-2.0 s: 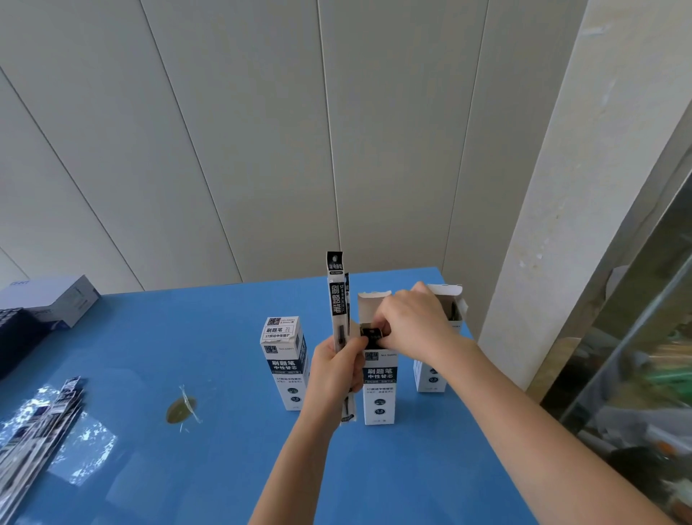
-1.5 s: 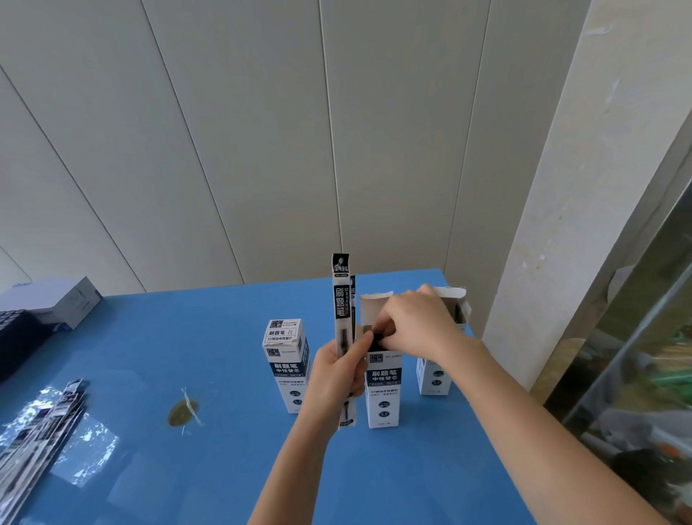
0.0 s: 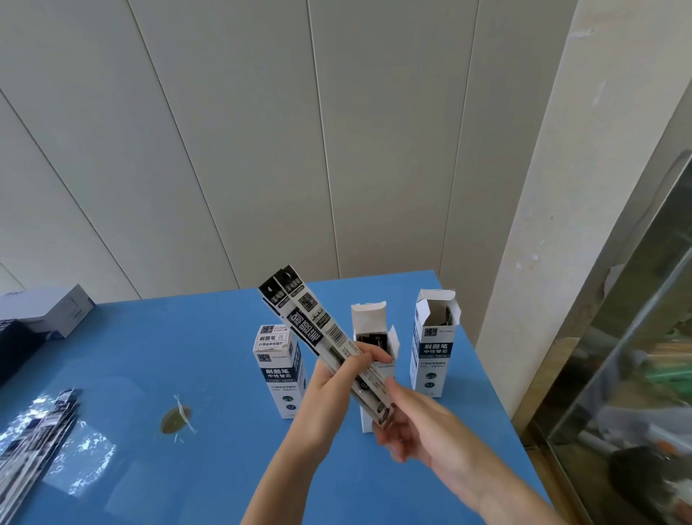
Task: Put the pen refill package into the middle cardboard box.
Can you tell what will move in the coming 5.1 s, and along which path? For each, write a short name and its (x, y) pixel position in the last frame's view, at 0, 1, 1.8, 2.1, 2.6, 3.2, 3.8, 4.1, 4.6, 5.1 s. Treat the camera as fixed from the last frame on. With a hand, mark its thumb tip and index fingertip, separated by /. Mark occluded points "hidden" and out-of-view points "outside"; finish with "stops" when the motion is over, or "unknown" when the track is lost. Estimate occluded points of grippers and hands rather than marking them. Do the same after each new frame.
white and navy cardboard box: (375, 373) (376, 388) stops
bunch of pen refill packages: (329, 344) (334, 295) (337, 311) (343, 306) (365, 315) (373, 319) (374, 325) (373, 334) (379, 343) hidden
left hand: (373, 354)/(392, 363) (369, 312)/(373, 306) (371, 328)/(374, 316) (373, 330)/(374, 321) (384, 343)/(386, 328) (387, 336)/(384, 324) (386, 324)/(381, 310) (385, 338)/(386, 334) (376, 337)/(385, 342) (378, 342)/(379, 351)
right hand: (381, 376)/(360, 406) (373, 386)/(385, 340) (364, 377)/(370, 350) (363, 378)/(367, 346) (366, 377)/(367, 344) (364, 375)/(367, 342) (365, 374)/(368, 345) (365, 374)/(370, 347) (365, 379)/(367, 347) (360, 387)/(369, 356)

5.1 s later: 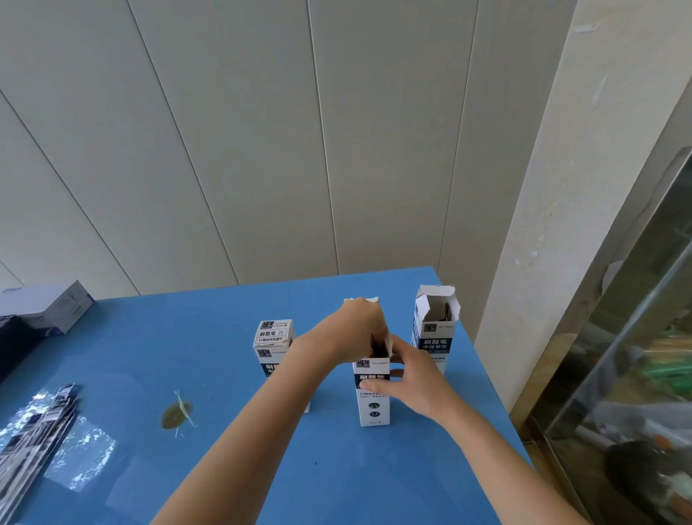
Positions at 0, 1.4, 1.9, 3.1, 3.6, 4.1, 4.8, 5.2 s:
bunch of pen refill packages: hidden hidden hidden (28, 476) outside (19, 470) outside outside
left hand: (377, 338)/(378, 347) outside outside outside outside outside outside outside
right hand: (360, 383)/(368, 352) outside outside (25, 461)/(40, 463) outside (12, 468)/(2, 474) outside outside

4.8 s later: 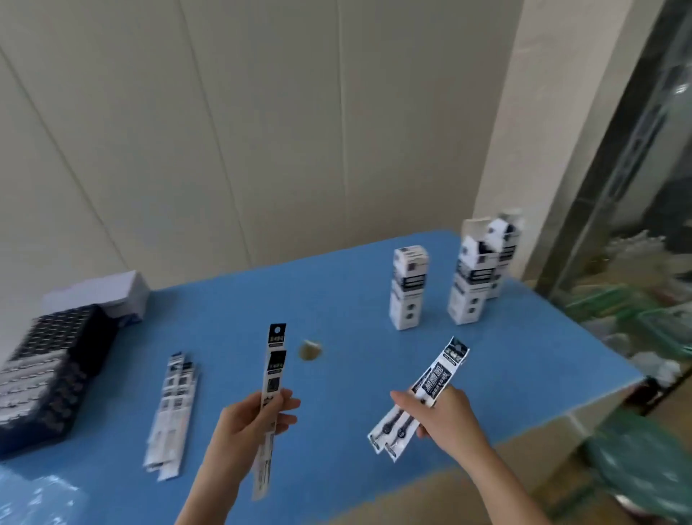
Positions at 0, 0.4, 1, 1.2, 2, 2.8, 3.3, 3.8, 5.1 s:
bunch of pen refill packages: (421, 398) (570, 367) (547, 189) (519, 188) (485, 211) (483, 239) (485, 242) hidden hidden
bunch of pen refill packages: (269, 409) (455, 378) (464, 254) (464, 254) (467, 255) (467, 257) (470, 256) (470, 239) (479, 221)
left hand: (280, 397)/(294, 397) (475, 365)/(479, 365) (485, 243)/(472, 250) (488, 242)/(473, 252) (476, 244)/(478, 249) (476, 243)/(481, 249) (479, 242)/(486, 249) (480, 229)/(493, 231) (500, 228)/(492, 227)
right hand: (392, 394)/(405, 413) (543, 366)/(549, 380) (526, 195)/(540, 213) (505, 191)/(525, 211) (477, 217)/(500, 218) (477, 232)/(475, 233) (478, 223)/(470, 230) (518, 222)/(515, 223) (479, 282)/(470, 262)

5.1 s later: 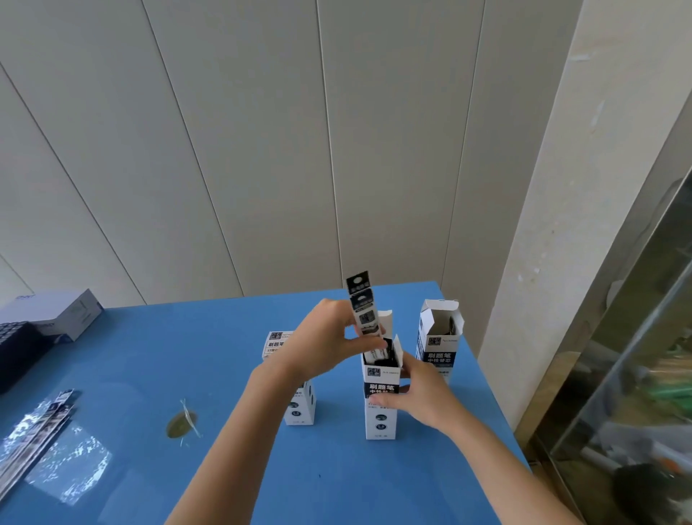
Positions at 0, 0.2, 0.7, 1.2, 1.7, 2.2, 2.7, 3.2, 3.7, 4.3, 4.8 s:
bunch of pen refill packages: (368, 319) (373, 324) (386, 332) (382, 340) (384, 353) hidden hidden hidden hidden hidden hidden
left hand: (384, 338)/(380, 333) (389, 348)/(373, 345) (398, 346)/(375, 346) (390, 336)/(379, 330) (384, 341)/(379, 346) (382, 348)/(379, 355) (341, 325)/(350, 323) (376, 348)/(385, 337) (368, 341)/(387, 342) (375, 357)/(388, 340) (380, 353)/(386, 336)
right hand: (369, 398)/(375, 363) (370, 399)/(375, 365) (369, 399)/(375, 367) (370, 399)/(375, 367) (367, 400)/(375, 368) (366, 401)/(375, 366) (369, 390)/(374, 354) (398, 346)/(370, 343) (386, 350)/(370, 347) (387, 347)/(364, 353) (381, 360)/(376, 336)

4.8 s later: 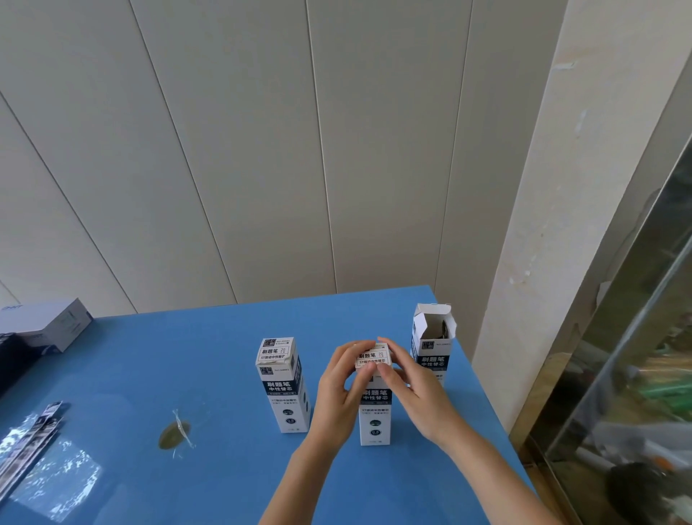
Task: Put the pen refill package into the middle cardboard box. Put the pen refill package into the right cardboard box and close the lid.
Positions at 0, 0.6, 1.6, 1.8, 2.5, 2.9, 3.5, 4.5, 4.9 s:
bunch of pen refill packages: hidden hidden hidden hidden (12, 470) (12, 470) (12, 470) (2, 478) outside
left hand: (374, 358)/(380, 340) (371, 347)/(382, 342) (315, 422)/(323, 417) (277, 499)/(283, 499) outside outside outside outside outside
right hand: (375, 364)/(370, 341) (378, 350)/(367, 346) (407, 458)/(402, 443) (354, 524)/(336, 524) outside outside outside/(22, 463) outside outside

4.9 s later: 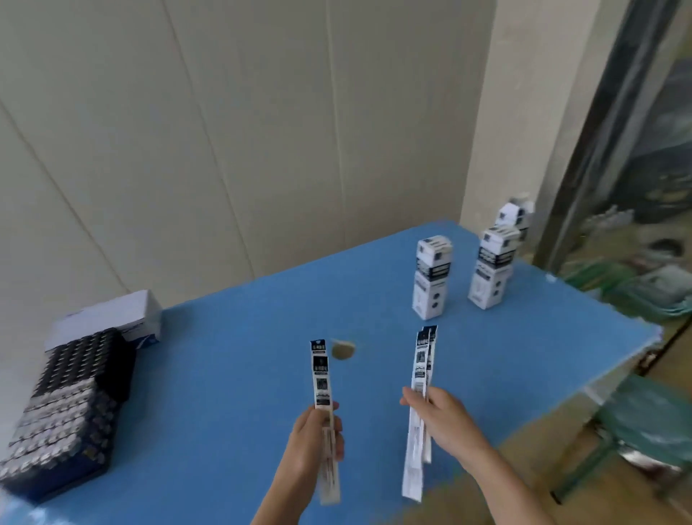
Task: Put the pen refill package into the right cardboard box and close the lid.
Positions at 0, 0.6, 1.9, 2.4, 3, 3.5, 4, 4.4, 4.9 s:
white and navy cardboard box: (515, 225) (515, 225) (515, 225) (515, 225) (516, 235) stops
bunch of pen refill packages: (418, 411) (640, 323) (533, 164) hidden hidden hidden hidden hidden hidden
bunch of pen refill packages: (324, 420) (550, 325) (519, 182) (525, 172) (540, 170) (532, 167) (528, 196) (529, 197) (530, 201)
left hand: (323, 411)/(342, 409) (558, 326)/(590, 332) (530, 183)/(534, 186) (537, 177)/(542, 177) (540, 182)/(567, 172) (532, 179)/(548, 168) (524, 192)/(507, 180) (516, 194)/(499, 195) (516, 203)/(516, 215)
right hand: (404, 386)/(399, 404) (616, 318)/(611, 329) (522, 170)/(526, 180) (521, 190)/(526, 201) (541, 186)/(521, 192) (532, 197)/(528, 192) (528, 216)/(522, 188) (531, 211)/(528, 184) (524, 192)/(519, 191)

